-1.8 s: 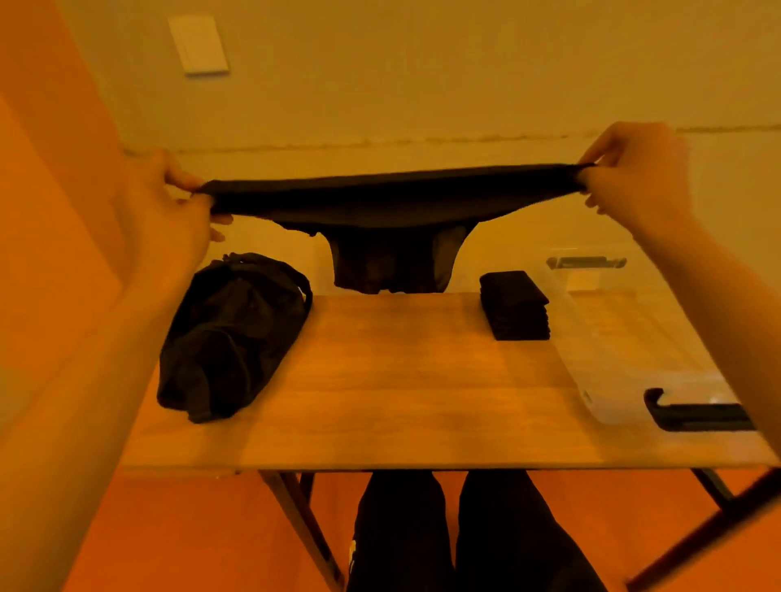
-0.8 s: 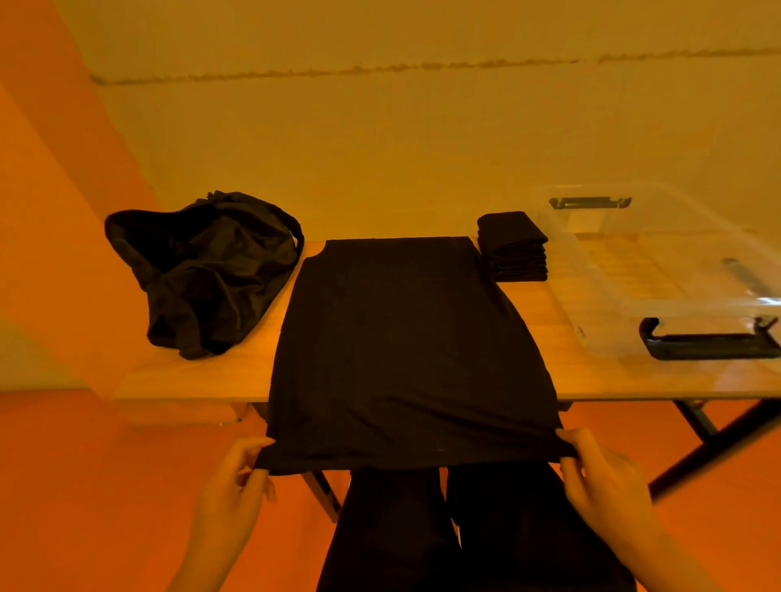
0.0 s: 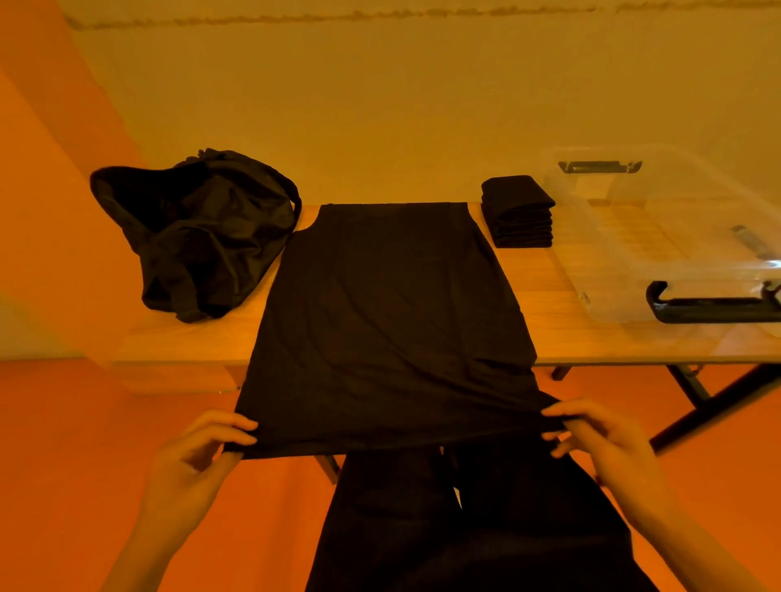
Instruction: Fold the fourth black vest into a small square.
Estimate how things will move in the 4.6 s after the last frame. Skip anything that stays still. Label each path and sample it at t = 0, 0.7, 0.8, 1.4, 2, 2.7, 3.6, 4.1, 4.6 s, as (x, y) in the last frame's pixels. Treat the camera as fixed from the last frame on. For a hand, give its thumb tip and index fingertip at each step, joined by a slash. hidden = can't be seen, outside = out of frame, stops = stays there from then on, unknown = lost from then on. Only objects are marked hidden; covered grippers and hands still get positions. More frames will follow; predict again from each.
black sleeveless vest: (394, 311) (401, 325) (400, 331) (400, 132) (403, 274) (403, 317) (399, 313) (399, 301) (396, 294)
left hand: (234, 451)/(252, 445) (248, 452)/(245, 455) (261, 463)/(259, 465) (240, 5)/(234, 3) (281, 331)/(283, 323) (257, 419)/(241, 435) (262, 441)/(269, 436) (432, 281)/(423, 247) (407, 267)/(383, 240)
right hand: (566, 419)/(544, 421) (567, 428)/(561, 433) (554, 435)/(546, 442) outside (551, 329)/(559, 327) (561, 399)/(539, 406) (535, 432)/(524, 424) (440, 258)/(448, 234) (423, 264)/(433, 237)

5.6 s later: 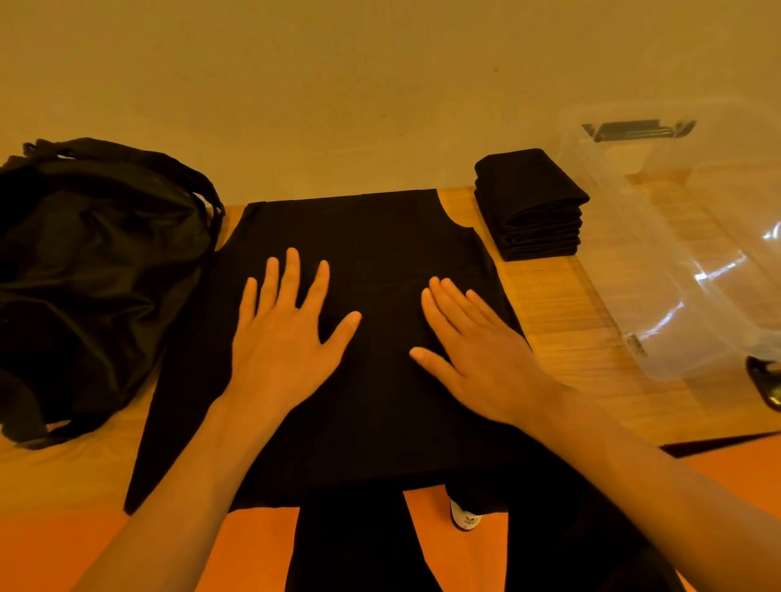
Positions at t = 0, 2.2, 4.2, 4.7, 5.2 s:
black sleeveless vest: (356, 348) (349, 394) (367, 522) (366, 493) (353, 478)
left hand: (353, 309)/(319, 256) outside/(203, 554) unknown
right hand: (414, 345)/(425, 287) (503, 512)/(530, 474) outside outside (662, 372)/(668, 423)

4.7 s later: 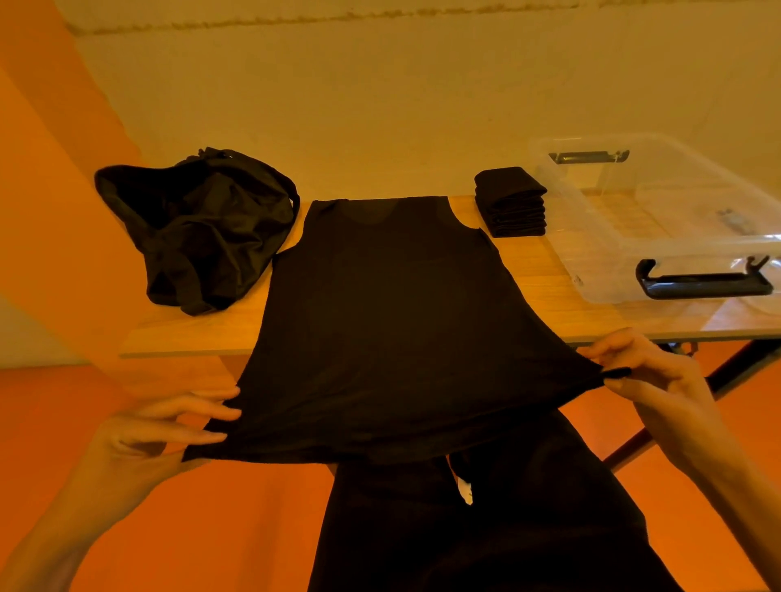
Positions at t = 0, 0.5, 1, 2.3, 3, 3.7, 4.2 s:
black sleeveless vest: (393, 323) (390, 278) (385, 253) (392, 254) (397, 276) (399, 298) (401, 299)
right hand: (602, 370)/(595, 371) (562, 250)/(558, 266) (498, 177)/(499, 199) (439, 278)/(448, 254) (463, 279)/(465, 258) (463, 226)/(468, 227) (460, 236)/(467, 237)

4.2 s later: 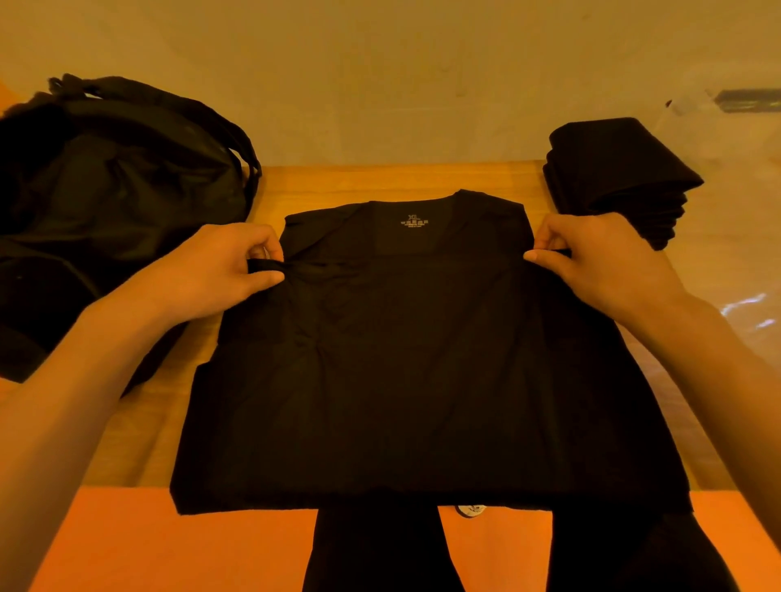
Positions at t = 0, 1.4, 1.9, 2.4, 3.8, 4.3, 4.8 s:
black sleeveless vest: (421, 360) (426, 363) (421, 360) (416, 363) (395, 371) (415, 366) (418, 355)
left hand: (281, 275)/(282, 265) (215, 243)/(220, 246) (228, 265)/(229, 239) (286, 353)/(236, 300) (299, 394)/(276, 329) (335, 320)/(301, 256) (320, 331)/(274, 273)
right hand: (524, 253)/(534, 253) (579, 250)/(578, 246) (574, 248)/(587, 234) (533, 301)/(559, 259) (318, 277)/(317, 248) (502, 312)/(515, 258) (523, 314)/(542, 257)

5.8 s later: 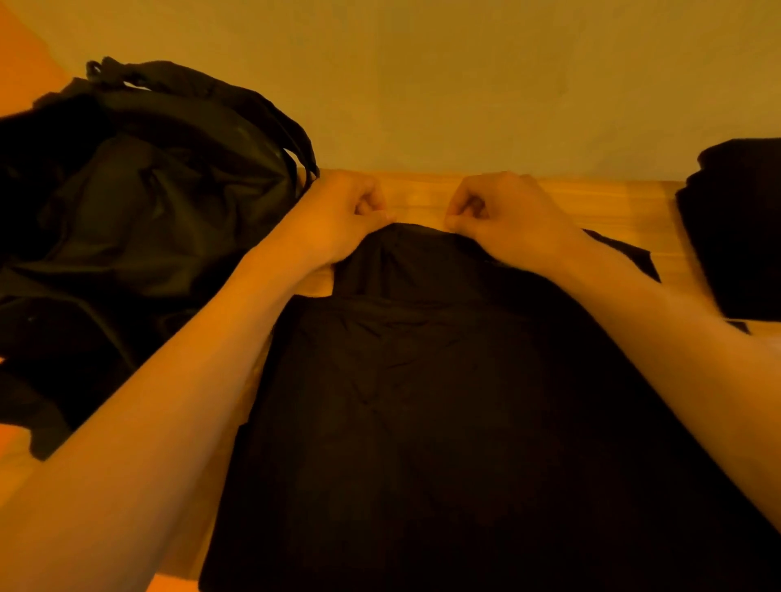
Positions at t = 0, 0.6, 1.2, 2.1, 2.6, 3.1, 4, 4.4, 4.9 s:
black sleeveless vest: (476, 421) (485, 419) (478, 411) (474, 431) (472, 444) (469, 443) (490, 433) (484, 424) (484, 425)
left hand: (393, 214)/(381, 218) (414, 386)/(355, 298) (400, 394)/(350, 308) (253, 505)/(207, 538) (225, 552)/outside (204, 591)/outside (318, 293)/(311, 284) (397, 236)/(398, 206) (401, 210)/(392, 210)
right hand: (447, 216)/(449, 217) (381, 229)/(392, 230) (372, 201)/(380, 202) (367, 207)/(379, 203) (367, 206)/(378, 202) (367, 208)/(377, 203) (644, 392)/(670, 317) (573, 230)/(600, 229) (574, 219)/(576, 214)

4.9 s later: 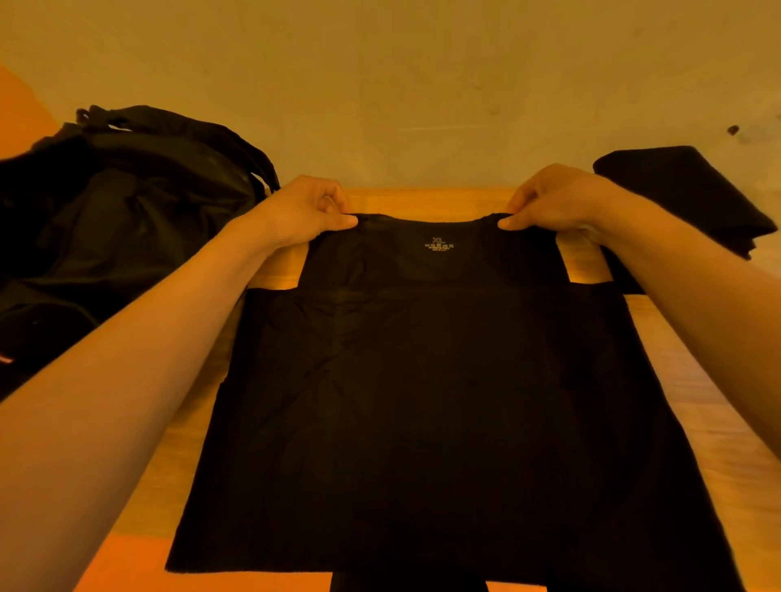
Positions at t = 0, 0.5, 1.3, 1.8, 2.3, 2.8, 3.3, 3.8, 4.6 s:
black sleeveless vest: (439, 403) (441, 395) (444, 434) (444, 422) (443, 422) (445, 426) (434, 425) (442, 424) (448, 423)
left hand: (356, 220)/(349, 221) (356, 210)/(343, 212) (340, 371)/(338, 363) (526, 377)/(531, 295) (510, 343)/(497, 273) (377, 312)/(366, 256) (393, 316)/(378, 253) (401, 319)/(375, 250) (372, 357)/(353, 289)
right hand: (501, 221)/(505, 216) (499, 207)/(503, 202) (535, 392)/(519, 365) (591, 317)/(576, 282) (589, 284)/(578, 265) (485, 334)/(501, 267) (450, 313)/(462, 251) (501, 308)/(519, 249) (494, 340)/(512, 274)

